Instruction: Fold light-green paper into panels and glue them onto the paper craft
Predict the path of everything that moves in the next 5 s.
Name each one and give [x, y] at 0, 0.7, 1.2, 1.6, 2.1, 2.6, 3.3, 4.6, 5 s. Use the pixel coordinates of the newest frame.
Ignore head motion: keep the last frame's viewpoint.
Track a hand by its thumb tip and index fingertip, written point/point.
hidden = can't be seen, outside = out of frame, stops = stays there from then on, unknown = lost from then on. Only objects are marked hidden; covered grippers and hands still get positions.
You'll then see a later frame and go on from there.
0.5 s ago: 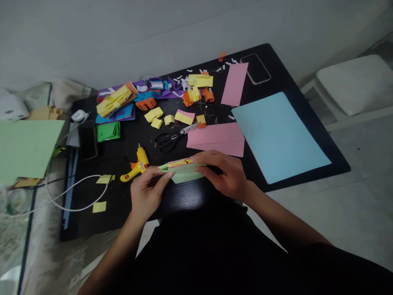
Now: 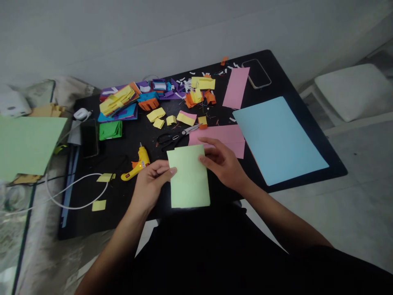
light-green folded paper craft: [189, 175] [184, 168] [185, 171] [187, 172] [191, 173] [191, 174] [190, 177] [192, 183] [194, 187]
left hand: [177, 169]/[175, 167] [176, 164]/[172, 161] [172, 166]/[169, 166] [175, 175]/[185, 173] [182, 176]/[190, 172] [178, 180]/[189, 178] [175, 175]/[176, 172] [180, 186]/[170, 181] [179, 190]/[177, 188]
right hand: [199, 159]/[197, 143] [196, 198]/[189, 185] [202, 197]/[200, 164] [197, 178]/[194, 172] [200, 184]/[194, 177] [195, 184]/[185, 179] [194, 183]/[194, 168] [193, 189]/[191, 178] [195, 191]/[193, 179]

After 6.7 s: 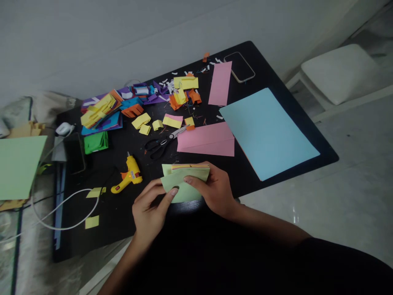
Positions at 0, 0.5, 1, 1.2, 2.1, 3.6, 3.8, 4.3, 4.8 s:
light-green folded paper craft: [185, 182] [185, 185] [184, 180] [183, 181] [184, 180] [177, 200] [177, 201] [178, 198] [182, 195]
left hand: [174, 190]/[174, 192] [173, 181]/[170, 189] [173, 174]/[169, 184] [173, 173]/[169, 183] [173, 174]/[170, 183] [167, 201]/[166, 198] [165, 200]/[165, 198] [168, 200]/[165, 199] [168, 198]/[165, 199]
right hand: [184, 178]/[188, 173] [183, 171]/[189, 153] [182, 162]/[187, 153] [181, 162]/[186, 154] [181, 163]/[187, 155] [182, 198]/[178, 190] [182, 197]/[176, 191] [181, 196]/[179, 190] [183, 194]/[184, 189]

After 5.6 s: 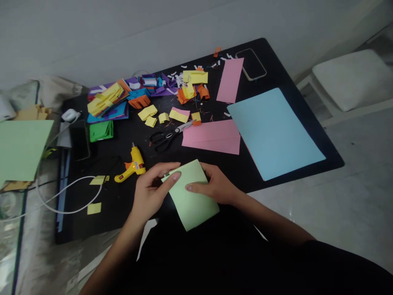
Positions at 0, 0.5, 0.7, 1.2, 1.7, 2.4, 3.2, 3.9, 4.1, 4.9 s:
light-green folded paper craft: [192, 195] [195, 194] [195, 194] [184, 179] [189, 179] [186, 173] stops
left hand: [179, 173]/[178, 164] [180, 171]/[180, 166] [180, 169]/[180, 165] [176, 160]/[172, 154] [175, 173]/[172, 156] [189, 181]/[186, 161] [196, 190]/[185, 161] [176, 185]/[185, 163] [171, 185]/[180, 170] [169, 180]/[174, 167]
right hand: [186, 189]/[185, 177] [185, 185]/[184, 176] [185, 184]/[183, 176] [183, 178]/[187, 177] [193, 175]/[195, 170] [198, 172]/[186, 163] [196, 181]/[192, 160] [211, 177]/[198, 166] [211, 176]/[199, 167] [210, 176]/[204, 168]

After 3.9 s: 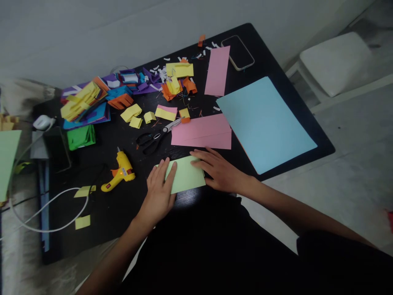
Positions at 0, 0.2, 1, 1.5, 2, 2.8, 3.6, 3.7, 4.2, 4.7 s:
yellow hot glue gun: [122, 171] [122, 171] [122, 171] [122, 171] [122, 171] [109, 173] [161, 186] [162, 186] [161, 182] [161, 179]
left hand: [169, 188]/[176, 164] [163, 188]/[171, 172] [161, 183]/[165, 170] [157, 186]/[164, 171] [150, 192]/[152, 172] [114, 183]/[109, 174] [162, 191]/[157, 195] [163, 190]/[159, 194] [163, 187]/[159, 191] [163, 184]/[158, 188]
right hand: [205, 175]/[190, 165] [205, 174]/[192, 167] [204, 175]/[197, 168] [206, 176]/[197, 166] [198, 189]/[187, 175] [189, 170]/[182, 166] [189, 159]/[187, 162] stops

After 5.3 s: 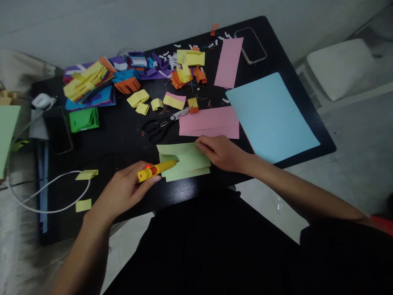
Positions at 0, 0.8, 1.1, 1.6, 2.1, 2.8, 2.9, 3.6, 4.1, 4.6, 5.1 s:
light-green folded paper craft: [184, 161] [185, 162] [185, 162] [184, 164] [185, 163] [185, 164] [185, 164] [184, 164] [186, 166] [187, 165] [195, 165]
yellow hot glue gun: [154, 170] [147, 170] [140, 176] [132, 162] stops
left hand: [158, 176]/[155, 176] [152, 176]/[145, 181] [141, 183]/[140, 178] [124, 175]/[128, 158] [175, 173]/[178, 155] [166, 179]/[174, 161] [164, 178]/[174, 162] [165, 167]/[173, 157] [186, 150]/[187, 151] [182, 151]/[182, 154] [183, 158]/[181, 162]
right hand: [196, 146]/[198, 153] [196, 146]/[198, 153] [197, 147]/[199, 154] [194, 171]/[192, 166] [200, 166]/[188, 164] [206, 171]/[190, 162] [209, 169]/[190, 163] [208, 169]/[191, 164] [202, 170]/[191, 165] [208, 161]/[197, 158] [214, 160]/[208, 148]

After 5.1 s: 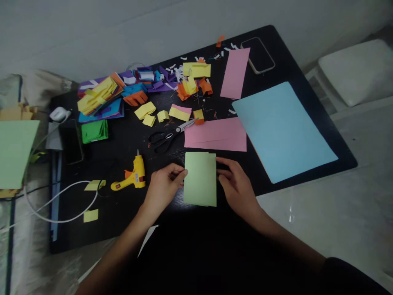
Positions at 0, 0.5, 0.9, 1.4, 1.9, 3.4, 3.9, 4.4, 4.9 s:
left hand: [188, 171]/[186, 174] [188, 171]/[187, 176] [187, 172]/[189, 164] [187, 173]/[187, 161] [188, 183]/[183, 168] [189, 188]/[196, 171] [187, 179]/[190, 166] [187, 175]/[188, 164] [188, 175]/[188, 163]
right hand: [220, 174]/[214, 162] [213, 175]/[208, 163] [213, 171]/[208, 161] [211, 163]/[206, 155] [215, 176]/[220, 153] [195, 178]/[187, 159] [198, 173]/[187, 158] [205, 162]/[209, 146] [207, 160]/[211, 139]

